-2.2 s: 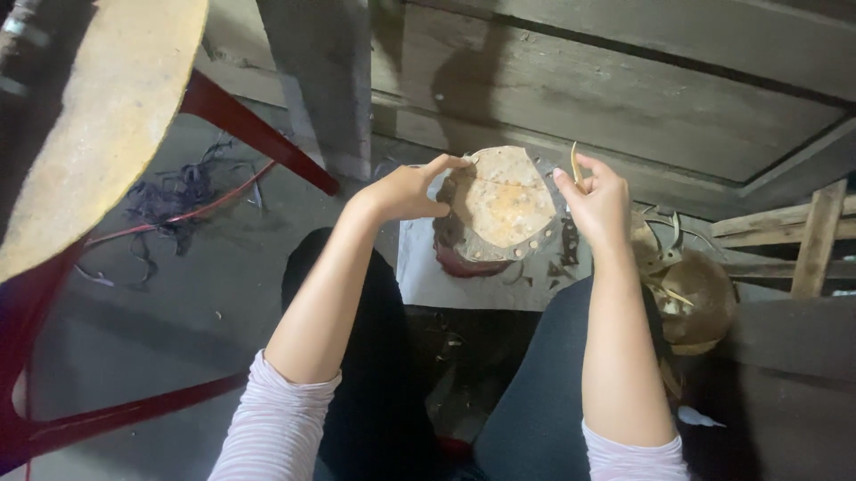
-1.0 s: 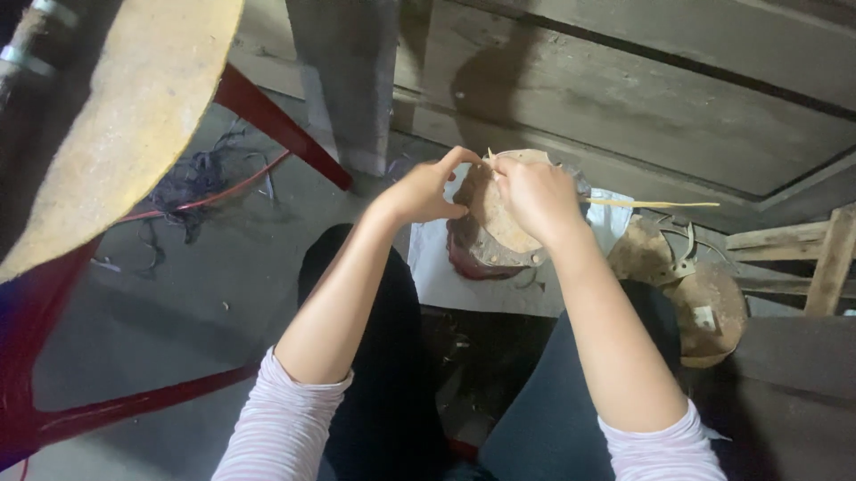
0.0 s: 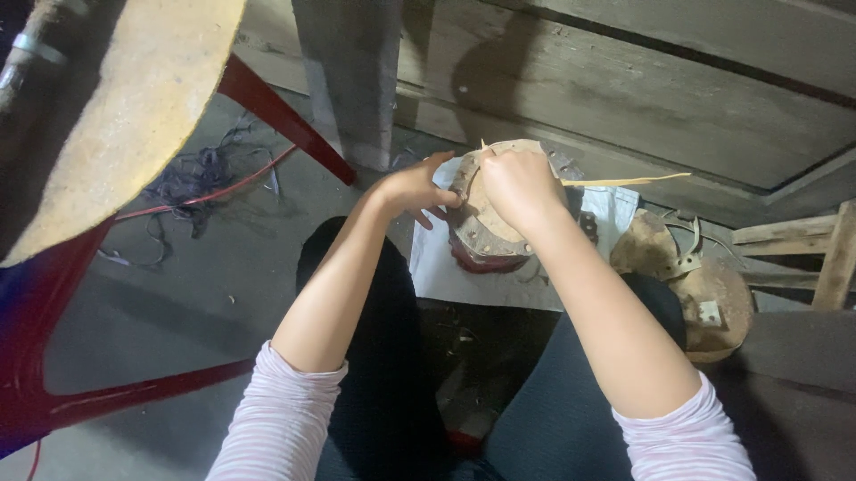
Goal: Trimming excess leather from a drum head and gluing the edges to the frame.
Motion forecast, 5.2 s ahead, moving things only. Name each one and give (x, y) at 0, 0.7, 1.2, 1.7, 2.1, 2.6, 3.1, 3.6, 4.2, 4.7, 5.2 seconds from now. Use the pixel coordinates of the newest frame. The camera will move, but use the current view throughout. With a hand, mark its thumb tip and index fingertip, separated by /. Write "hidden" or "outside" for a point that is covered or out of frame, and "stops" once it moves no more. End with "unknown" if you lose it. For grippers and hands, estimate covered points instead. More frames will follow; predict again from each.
long thin yellowish strip: (586, 183) (580, 183) (582, 183) (582, 185) (581, 184) (585, 187) (584, 188) (583, 189) (583, 191) (663, 236) (682, 282)
left hand: (459, 205)/(449, 157) (460, 205)/(454, 157) (461, 205)/(452, 156) (462, 205)/(454, 156) (462, 205)/(454, 155) (464, 205)/(455, 154) (463, 206)/(455, 154) (463, 206)/(455, 155) (463, 204)/(456, 156) (474, 203)/(461, 157) (473, 199)/(464, 144)
right hand: (491, 164)/(495, 166) (489, 160)/(496, 168) (490, 158)/(495, 166) (491, 159)/(497, 167) (490, 158)/(495, 166) (494, 162)/(497, 166) (493, 163)/(496, 167) (492, 161)/(495, 165) (493, 163)/(495, 167) (617, 137)/(631, 110) (632, 175)/(643, 169)

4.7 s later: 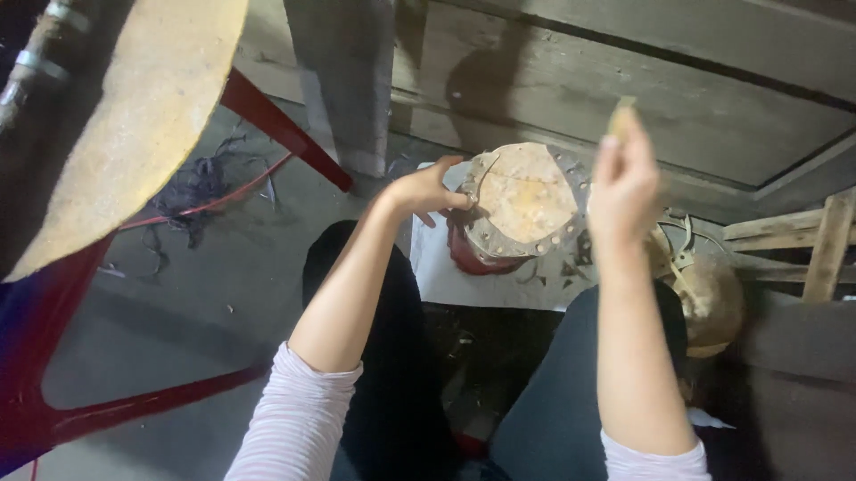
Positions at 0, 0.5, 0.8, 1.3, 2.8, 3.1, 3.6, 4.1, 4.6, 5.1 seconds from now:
small red drum with leather head: (518, 207) (518, 207) (518, 207) (536, 215) (547, 232) (539, 222) (544, 212) (544, 212) (544, 212) (560, 220)
long thin yellowish strip: (658, 234) (677, 278) (635, 197) hidden (651, 217) (643, 199) (648, 194) (645, 187) (714, 280) (707, 309)
left hand: (472, 206)/(458, 162) (471, 202)/(460, 148) (469, 164)/(448, 143) (463, 149)/(455, 181) (487, 174)/(470, 183) (503, 199)/(479, 188) (511, 208)/(480, 178) (510, 209)/(480, 181) (518, 195)/(491, 174) (530, 165)/(503, 176)
right hand: (611, 138)/(623, 113) (625, 175)/(635, 170) (619, 183)/(612, 183) (592, 196)/(590, 189) (556, 178)/(549, 164) (536, 173)/(534, 168) (536, 176)/(535, 173) (532, 172)/(536, 174) (699, 158)/(700, 144) (646, 203)/(630, 226)

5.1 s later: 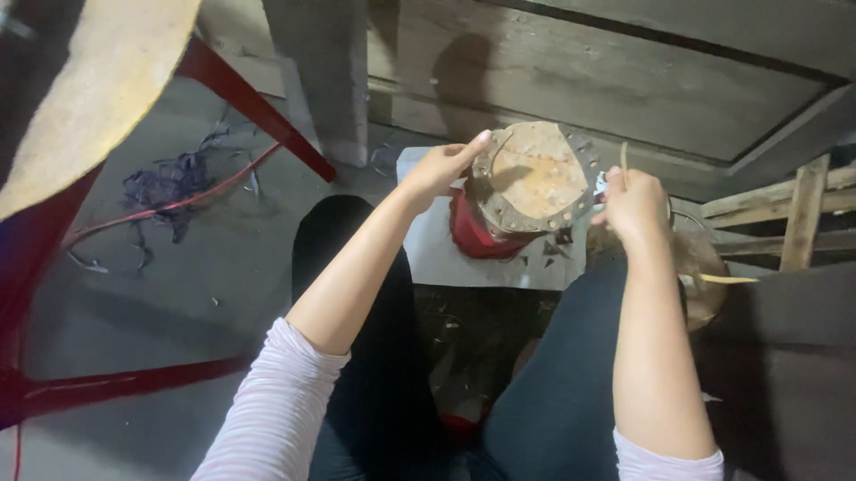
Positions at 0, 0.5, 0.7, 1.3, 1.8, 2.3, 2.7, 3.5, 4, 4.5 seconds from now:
small red drum with leather head: (530, 186) (528, 186) (529, 185) (532, 193) (518, 194) (520, 194) (519, 199) (512, 189) stops
long thin yellowish strip: (679, 271) (675, 260) (673, 261) (616, 231) (646, 167) (633, 217) (600, 228) (636, 104) (642, 136) (648, 165)
leather scrap with punched holes: (565, 219) (565, 219) (565, 219) (565, 219) (565, 219) (565, 219) (565, 219) (565, 219) (574, 220) (627, 162)
left hand: (496, 130)/(476, 150) (501, 152)/(474, 177) (511, 151)/(479, 184) (499, 178)/(481, 205) (490, 222)/(493, 247) (483, 223)/(441, 201) (493, 222)/(440, 207) (501, 232)/(448, 219) (471, 244)/(441, 204) (476, 235)/(456, 196)
right hand: (616, 170)/(603, 195) (606, 161)/(601, 188) (605, 159)/(600, 184) (597, 130)/(598, 165) (531, 110)/(541, 136) (586, 144)/(589, 176) (583, 151)/(585, 170) (626, 103)/(617, 119) (561, 225)/(577, 239) (633, 186)/(636, 184)

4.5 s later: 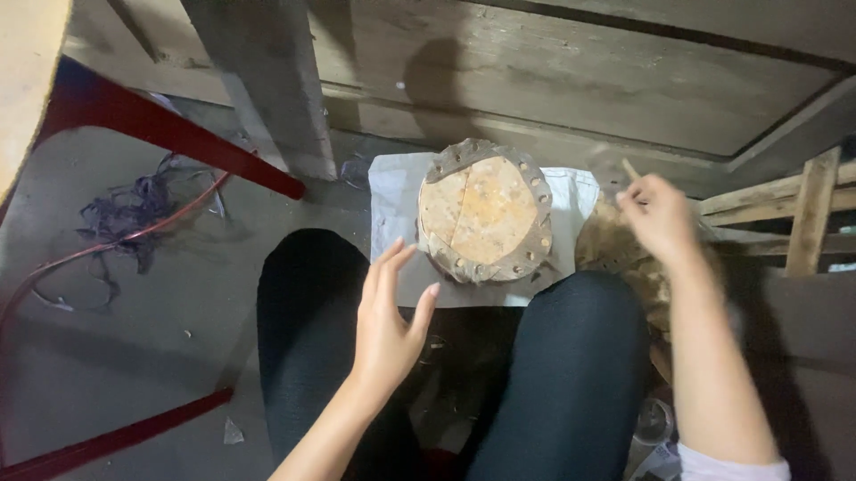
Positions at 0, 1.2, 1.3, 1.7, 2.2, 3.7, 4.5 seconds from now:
long thin yellowish strip: (634, 176) (521, 206) (521, 206) (508, 216) (647, 160) (571, 245) (563, 249)
leather scrap with punched holes: (609, 180) (457, 281) (460, 280) (457, 259) (423, 212) (431, 203) (436, 198)
left hand: (435, 286)/(411, 241) (462, 278)/(455, 255) (466, 283)/(460, 261) (468, 279)/(462, 268) (422, 215)/(422, 214) (422, 219)/(411, 207) (420, 205)/(411, 196)
right hand: (618, 200)/(622, 198) (470, 218)/(474, 211) (473, 234)/(478, 222) (474, 212)/(487, 215) (606, 147)/(606, 154) (592, 251)/(586, 238) (580, 399)/(582, 393)

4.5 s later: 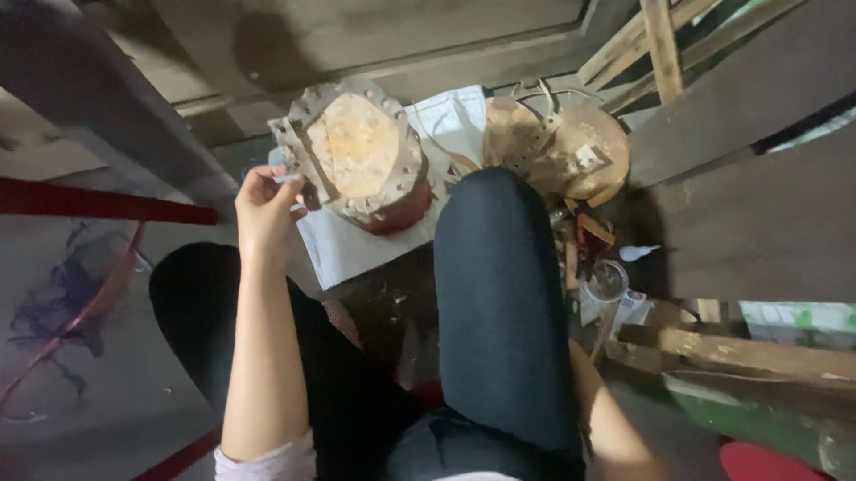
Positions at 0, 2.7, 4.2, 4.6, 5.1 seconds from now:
leather scrap with punched holes: (300, 163) (304, 175) (300, 178) (296, 179) (287, 182)
large black-handled scissors: hidden (640, 341) (388, 278) (382, 277) (389, 278)
left hand: (298, 178)/(286, 173) (304, 190)/(294, 187) (300, 192)/(291, 193) (297, 191)/(288, 193) (291, 191)/(280, 195)
right hand: (541, 295)/(543, 290) (627, 313)/(648, 328) (380, 318)/(412, 344) (385, 308)/(406, 349) (392, 309)/(412, 343)

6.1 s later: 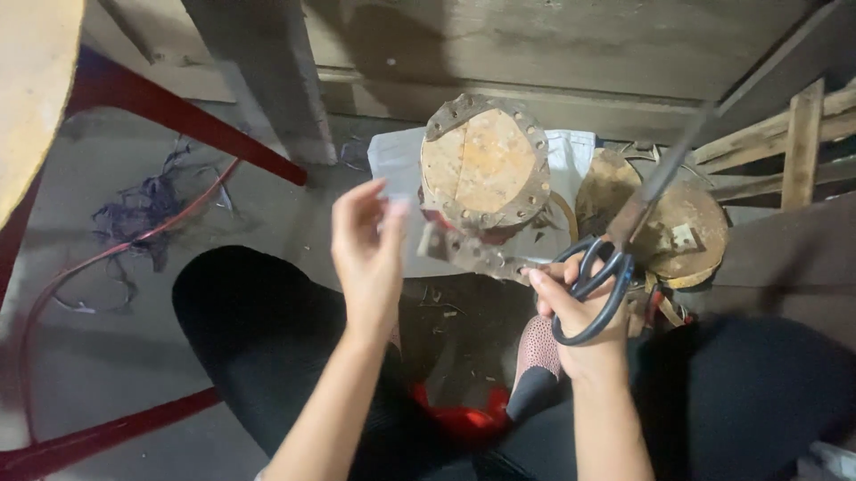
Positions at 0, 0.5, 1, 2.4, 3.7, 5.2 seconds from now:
leather scrap with punched holes: (476, 255) (449, 204) (446, 180) (472, 202) (501, 211) (506, 227)
large black-handled scissors: (621, 238) (589, 263) (521, 302) (567, 284) (525, 287) (537, 303)
left hand: (405, 219)/(387, 200) (486, 223)/(492, 240) (480, 201)/(486, 213) (468, 232)/(482, 224) (489, 218)/(473, 253) (503, 243)/(484, 271)
right hand: (533, 276)/(564, 283) (554, 294)/(537, 310) (527, 332)/(482, 329) (586, 318)/(522, 318) (534, 326)/(482, 325) (562, 349)/(513, 319)

